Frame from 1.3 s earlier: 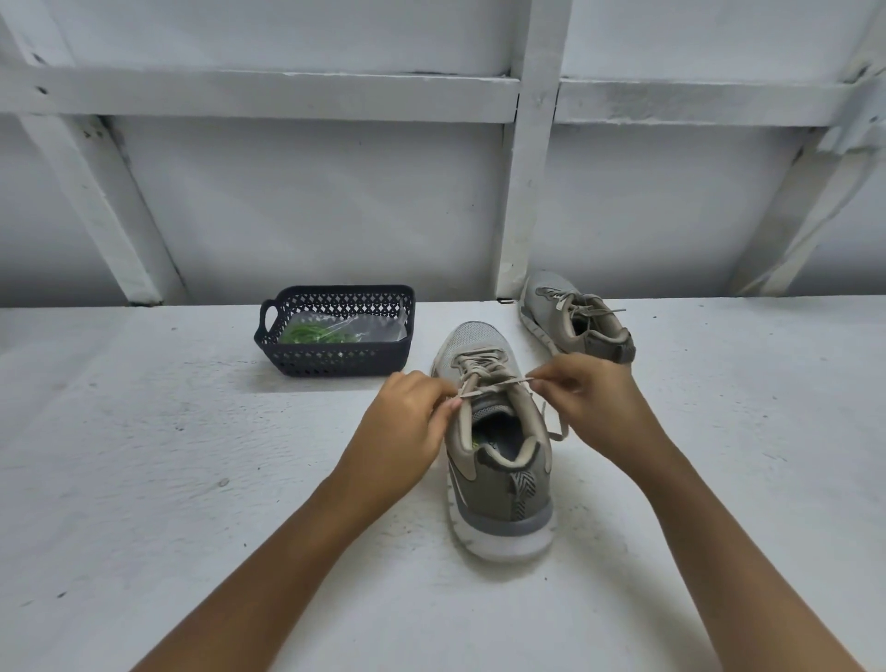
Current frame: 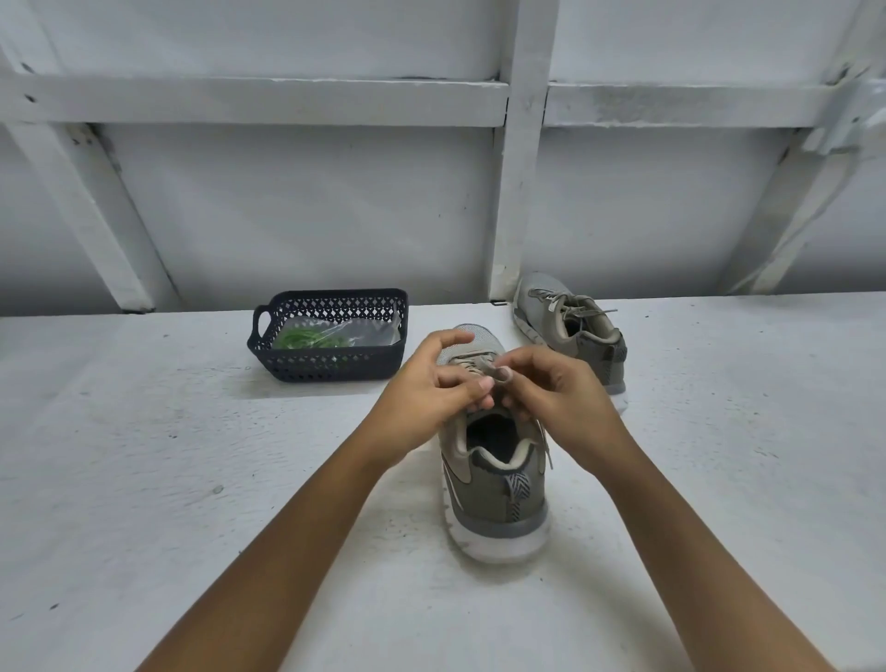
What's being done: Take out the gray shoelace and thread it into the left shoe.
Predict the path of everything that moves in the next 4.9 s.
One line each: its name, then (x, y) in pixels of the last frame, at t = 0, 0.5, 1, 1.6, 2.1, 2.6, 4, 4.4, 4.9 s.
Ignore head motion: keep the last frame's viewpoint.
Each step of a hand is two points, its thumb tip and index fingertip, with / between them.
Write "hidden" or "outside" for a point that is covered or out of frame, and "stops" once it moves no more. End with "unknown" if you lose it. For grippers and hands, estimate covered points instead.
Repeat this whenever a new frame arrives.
gray left sneaker: (490, 450) (490, 450) (490, 450) (490, 450) (490, 450) (490, 450) (485, 428) (493, 352) (495, 348)
gray right sneaker: (572, 333) (572, 333) (572, 333) (572, 333) (572, 333) (572, 333) (572, 333) (572, 333) (578, 352)
gray shoelace: (490, 373) (486, 369) (486, 378) (479, 387) (479, 397) (483, 399) (492, 317) stops
left hand: (489, 379)/(481, 335) (483, 372)/(485, 350) (476, 393)/(469, 393) (462, 379)/(479, 385) (416, 388)/(428, 396) (491, 420)/(506, 436) (465, 388)/(477, 368) (482, 324)/(494, 311) (480, 309)/(483, 308)
right hand: (495, 370)/(490, 370) (490, 364)/(495, 377) (499, 351)/(516, 365) (512, 397)/(511, 404) (549, 406)/(552, 413) (505, 420)/(518, 451) (504, 378)/(495, 364) (514, 318)/(499, 310) (557, 292)/(545, 294)

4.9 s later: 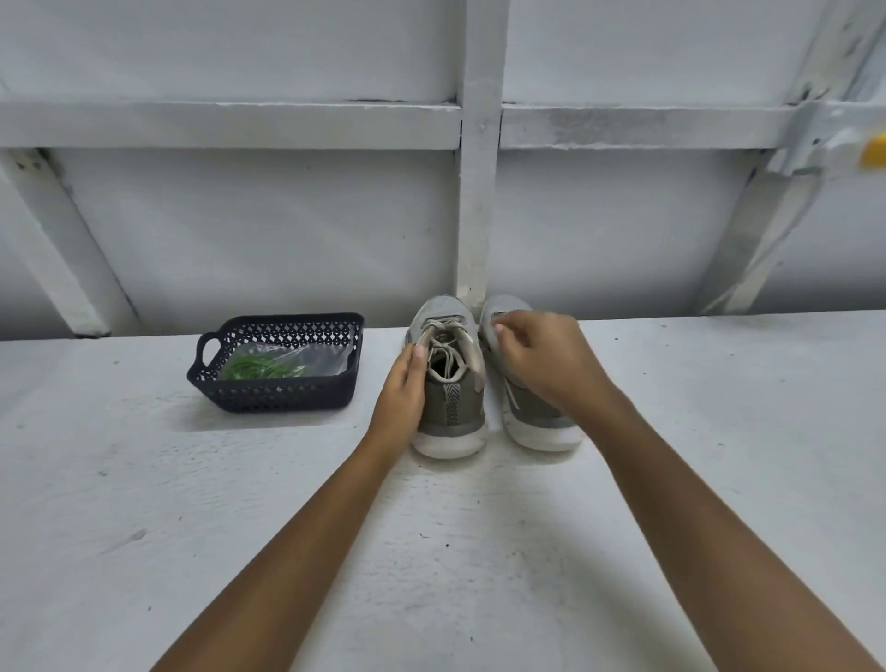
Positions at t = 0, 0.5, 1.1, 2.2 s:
gray right sneaker: (527, 382) (529, 378) (521, 366) (525, 372)
left hand: (425, 338)/(435, 335) (435, 355)/(424, 337) (492, 409)/(428, 348) (204, 372)/(224, 374)
right hand: (502, 321)/(493, 322) (515, 346)/(524, 369) (506, 392)/(545, 351) (335, 369)/(349, 347)

